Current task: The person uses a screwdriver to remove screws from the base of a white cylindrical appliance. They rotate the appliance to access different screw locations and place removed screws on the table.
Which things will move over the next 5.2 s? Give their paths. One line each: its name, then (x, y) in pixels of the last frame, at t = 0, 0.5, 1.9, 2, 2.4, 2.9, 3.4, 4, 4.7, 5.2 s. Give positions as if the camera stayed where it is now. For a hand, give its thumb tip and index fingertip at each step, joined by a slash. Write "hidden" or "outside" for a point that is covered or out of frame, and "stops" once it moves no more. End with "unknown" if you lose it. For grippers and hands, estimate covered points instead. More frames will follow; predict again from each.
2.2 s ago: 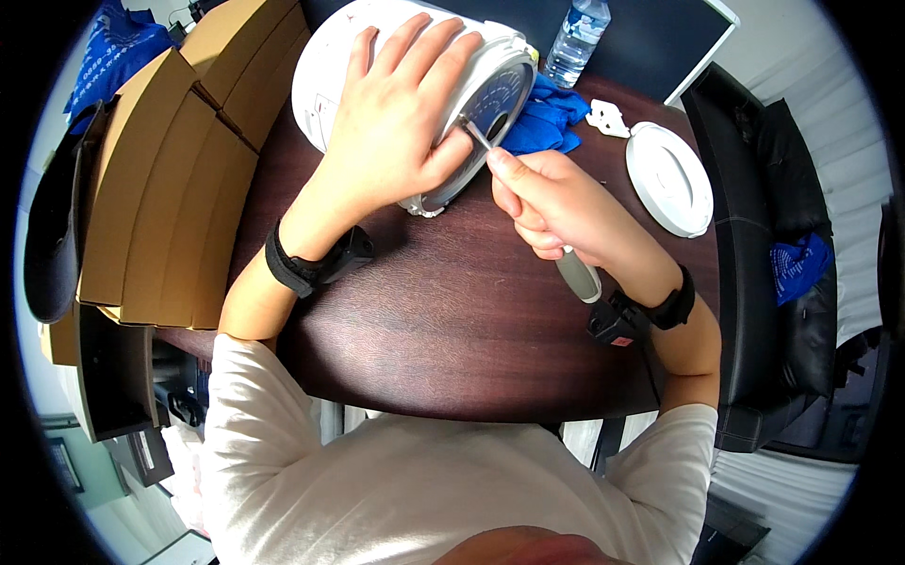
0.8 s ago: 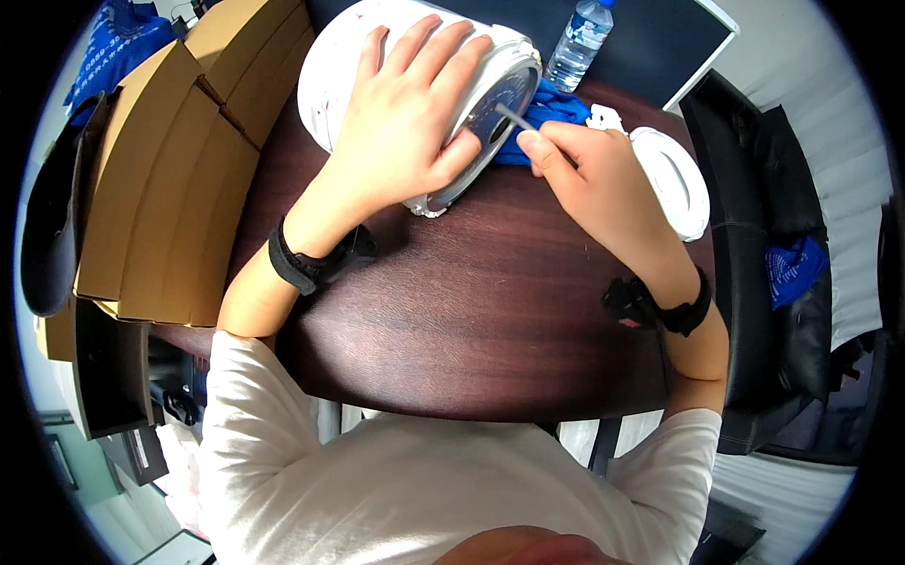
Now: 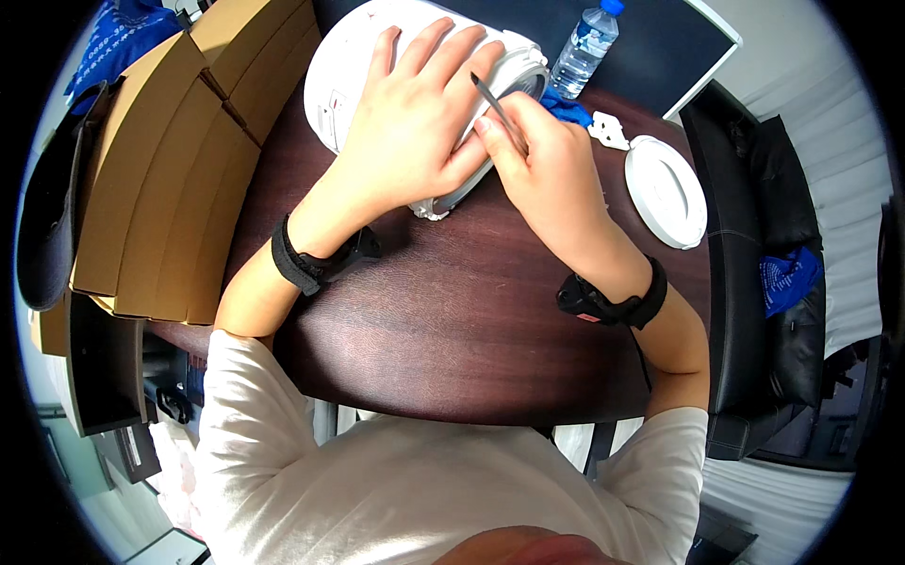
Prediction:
white cylindrical appliance: (424, 103) (424, 104) (423, 105) (423, 105) (424, 102) (426, 109) (424, 112) (431, 119) (444, 122) (445, 125)
gray-handled flathead screwdriver: (532, 160) (540, 160) (536, 160) (536, 159) (542, 153) (574, 179) (518, 216) (604, 259) (638, 236) (672, 264)
small metal screw: hidden hidden hidden hidden hidden (485, 217) hidden hidden (604, 219) (605, 220)
right hand: (482, 126)/(494, 127) (486, 131)/(501, 126) (482, 132)/(498, 128) (482, 133)/(499, 129) (483, 130)/(501, 124) (526, 157)/(543, 164) (488, 218)/(502, 210) (574, 265)/(579, 256) (614, 242)/(614, 230) (651, 250)/(650, 242)

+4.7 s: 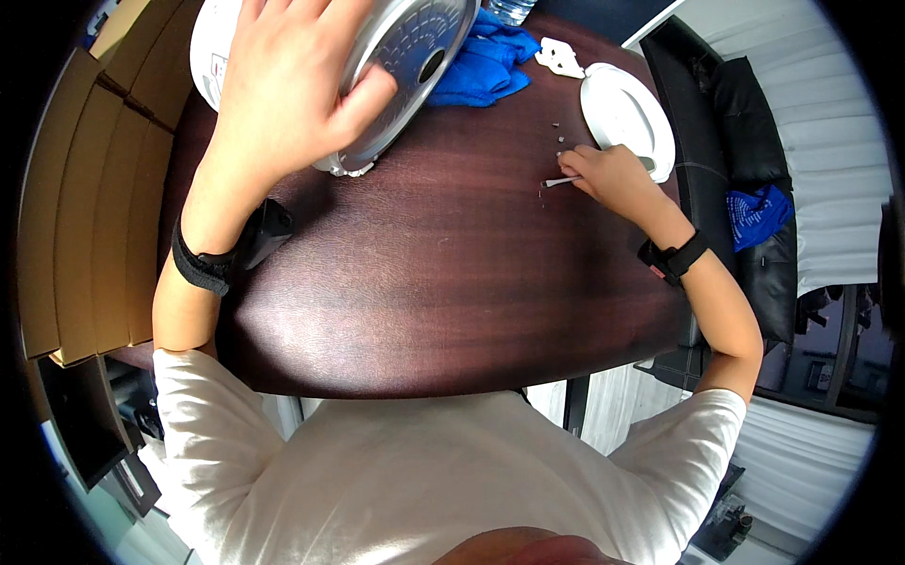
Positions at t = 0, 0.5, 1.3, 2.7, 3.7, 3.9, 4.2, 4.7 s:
white cylindrical appliance: (337, 59) (344, 64) (329, 39) (308, 81) (332, 60) (338, 59) (326, 67) (314, 80)
gray-handled flathead screwdriver: (600, 172) (642, 204) (624, 238) (634, 272) (533, 223) (520, 215) (542, 214) (534, 128)
left hand: (377, 65)/outside (377, 63)/outside (313, 50)/outside (299, 151)/(277, 28) (340, 111)/outside (356, 100)/outside (371, 109)/outside (345, 140)/(389, 19)
right hand: (573, 179)/(571, 165) (616, 187)/(615, 179) (605, 216)/(597, 219) (610, 250)/(600, 262) (516, 180)/(516, 243) (503, 167)/(504, 236) (535, 157)/(527, 228) (515, 57)/(488, 71)

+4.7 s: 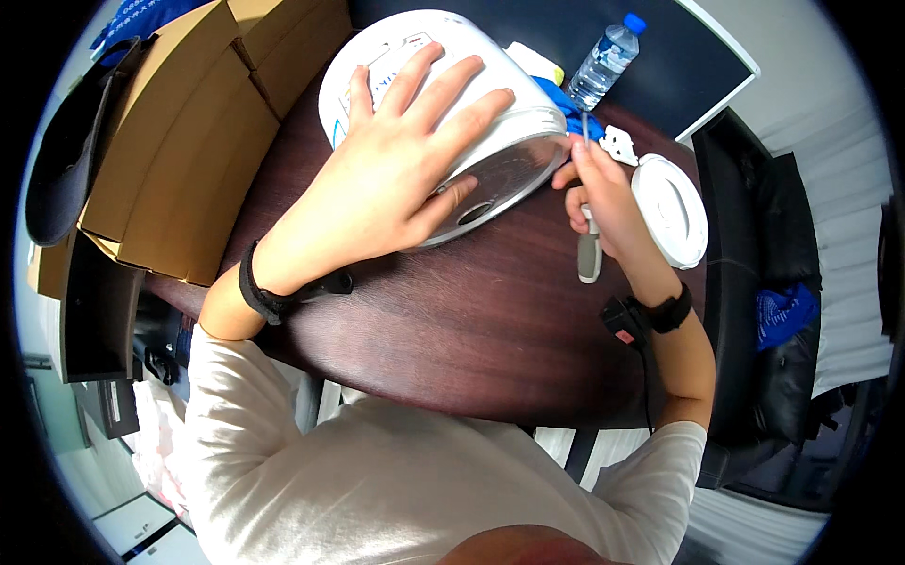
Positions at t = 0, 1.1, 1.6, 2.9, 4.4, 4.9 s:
white cylindrical appliance: (444, 124) (405, 128) (398, 126) (418, 111) stops
gray-handled flathead screwdriver: (588, 201) (561, 225) (552, 222) (547, 204) (560, 167) (540, 163)
left hand: (453, 175)/(507, 97) (448, 172)/(505, 80) (442, 196)/(481, 85) (439, 150)/(500, 60) (443, 152)/(500, 62) (446, 153)/(504, 61)
right hand: (583, 140)/(560, 147) (554, 182)/(550, 235) (544, 183)/(543, 232) (530, 160)/(536, 213) (504, 122)/(511, 136) (488, 131)/(506, 119)

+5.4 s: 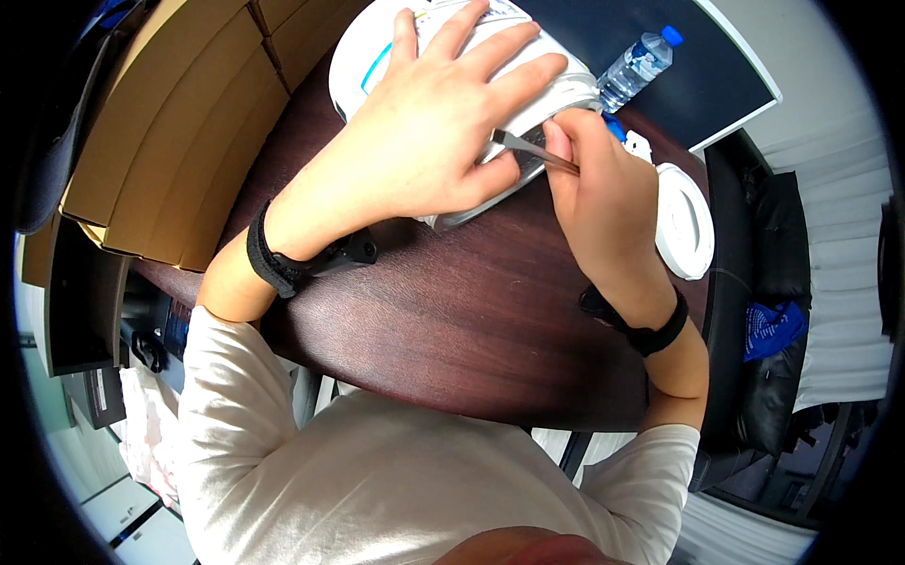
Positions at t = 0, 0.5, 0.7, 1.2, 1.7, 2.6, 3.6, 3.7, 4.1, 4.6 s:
gray-handled flathead screwdriver: (583, 172) (578, 221) (566, 236) (567, 235) (574, 233) (583, 231) (592, 218) (592, 218) (647, 187) (584, 221)
right hand: (545, 132)/(556, 127) (598, 148)/(558, 195) (579, 164)/(560, 222) (577, 165)/(559, 221) (574, 169)/(566, 223) (577, 172)/(571, 226) (577, 174)/(570, 224) (575, 175)/(568, 223) (591, 162)/(612, 168) (567, 173)/(555, 217)

